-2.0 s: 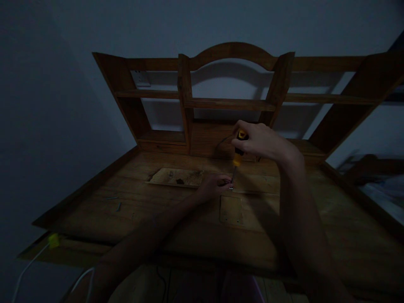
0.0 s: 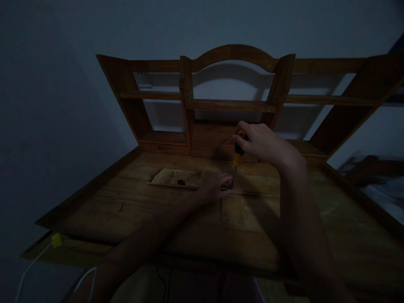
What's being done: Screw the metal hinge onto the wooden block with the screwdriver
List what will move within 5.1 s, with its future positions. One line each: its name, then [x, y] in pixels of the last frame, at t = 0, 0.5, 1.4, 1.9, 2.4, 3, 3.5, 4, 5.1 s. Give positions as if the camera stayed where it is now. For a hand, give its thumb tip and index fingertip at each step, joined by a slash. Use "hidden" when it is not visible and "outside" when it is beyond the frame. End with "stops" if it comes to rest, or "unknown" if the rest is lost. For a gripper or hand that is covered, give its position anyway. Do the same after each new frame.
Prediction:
right hand: [236, 137]/[238, 137] [234, 142]/[239, 139] [235, 142]/[237, 140] [235, 147]/[236, 141] [236, 144]/[238, 140] [237, 145]/[234, 139] [235, 142]/[237, 136] [233, 146]/[231, 137] [232, 145]/[239, 139]

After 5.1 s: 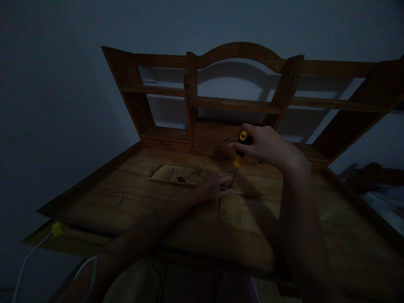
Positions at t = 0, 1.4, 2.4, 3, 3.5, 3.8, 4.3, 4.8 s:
left hand: [232, 191]/[235, 182] [233, 190]/[233, 185] [233, 190]/[233, 185] [233, 191]/[233, 185] [233, 191]/[231, 186] [231, 192]/[234, 183] [231, 192]/[237, 172] [231, 191]/[236, 174]
right hand: [234, 145]/[242, 140] [236, 146]/[234, 136] [237, 146]/[239, 138] [237, 147]/[238, 134] [234, 145]/[243, 139] [238, 149]/[238, 141] stops

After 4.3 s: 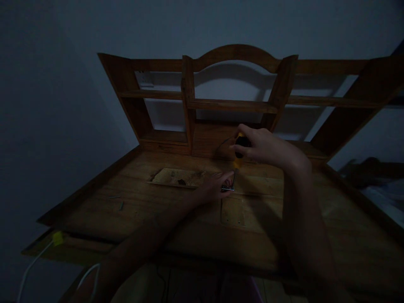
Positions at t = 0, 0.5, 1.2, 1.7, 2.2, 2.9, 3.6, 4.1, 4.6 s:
left hand: [232, 193]/[237, 173] [232, 192]/[236, 175] [232, 193]/[236, 171] [232, 194]/[237, 171] [233, 194]/[237, 172] [233, 194]/[237, 173] [233, 194]/[237, 174] [231, 195]/[236, 183] [231, 194]/[233, 185]
right hand: [234, 147]/[238, 140] [238, 148]/[236, 141] [234, 143]/[243, 138] [236, 147]/[239, 141] [242, 151]/[237, 144] [234, 144]/[244, 141] [236, 152]/[233, 138] [241, 151]/[238, 142] [236, 143]/[237, 140]

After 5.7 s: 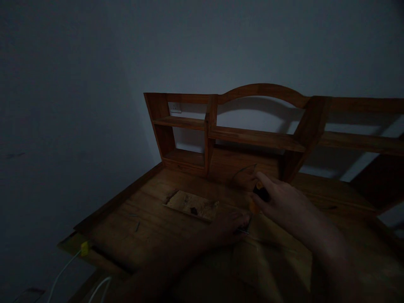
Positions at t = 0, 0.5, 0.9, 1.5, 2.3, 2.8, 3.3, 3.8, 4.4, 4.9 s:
yellow and black screwdriver: [254, 206] [256, 206] [258, 207] [256, 204] [259, 203] [259, 206] [263, 205] [268, 198] [382, 178] [294, 256]
left hand: [248, 238]/[250, 226] [248, 236]/[249, 225] [249, 235]/[246, 227] [238, 228]/[248, 223] [240, 222]/[246, 218] [241, 222]/[245, 220] [242, 228]/[250, 233] [241, 229]/[252, 235] [233, 235]/[241, 209] [228, 233]/[241, 216]
right hand: [253, 193]/[251, 180] [254, 191]/[257, 181] [255, 191]/[255, 187] [245, 178]/[261, 185] [249, 182]/[261, 183] [255, 194]/[262, 188] [258, 191]/[266, 187] [268, 184]/[277, 182] [388, 220]/[361, 211] [289, 263]/[285, 263]

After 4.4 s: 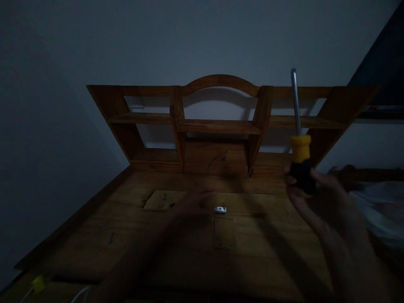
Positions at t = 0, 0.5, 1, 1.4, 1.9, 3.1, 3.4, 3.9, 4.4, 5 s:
yellow and black screwdriver: [300, 143] [258, 216] [245, 217] [230, 203] [225, 196] [228, 198] [230, 201] [230, 200] [232, 203] [229, 243]
metal hinge: [220, 210] [220, 210] [220, 210] [220, 204] [219, 197] [220, 199] [220, 201] stops
left hand: [213, 216]/[218, 192] [209, 215]/[219, 199] [209, 213]/[218, 206] [209, 207]/[219, 201] [209, 199]/[220, 194] [211, 202]/[218, 195] [213, 204]/[219, 197] [213, 201]/[219, 199] [214, 204]/[220, 201] [215, 206]/[218, 201]
right hand: [304, 171]/[292, 169] [255, 222]/[253, 223] [238, 225]/[242, 219] [229, 213]/[230, 199] [230, 202]/[228, 196] [231, 203]/[229, 196] [233, 206]/[233, 200] [233, 206]/[234, 202] [238, 209]/[237, 201] [237, 248]/[230, 228]

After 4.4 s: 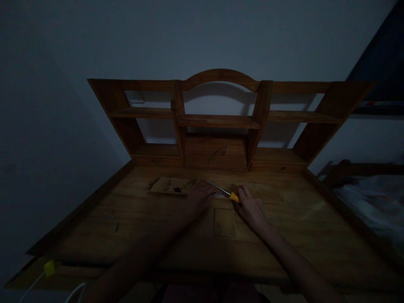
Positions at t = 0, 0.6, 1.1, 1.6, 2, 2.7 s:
yellow and black screwdriver: [231, 195] [228, 231] [230, 219] [225, 213] [230, 214] [249, 211]
small wooden block: [224, 222] [224, 219] [221, 219] [218, 210] [221, 209] [226, 228]
left hand: [214, 196]/[219, 193] [215, 198]/[218, 193] [216, 197]/[218, 192] [212, 196]/[215, 192] [209, 192]/[208, 194] unknown
right hand: [237, 200]/[236, 193] [235, 236]/[230, 218] [227, 232]/[225, 207] [223, 221]/[223, 203] [227, 222]/[228, 206] [236, 220]/[238, 214]

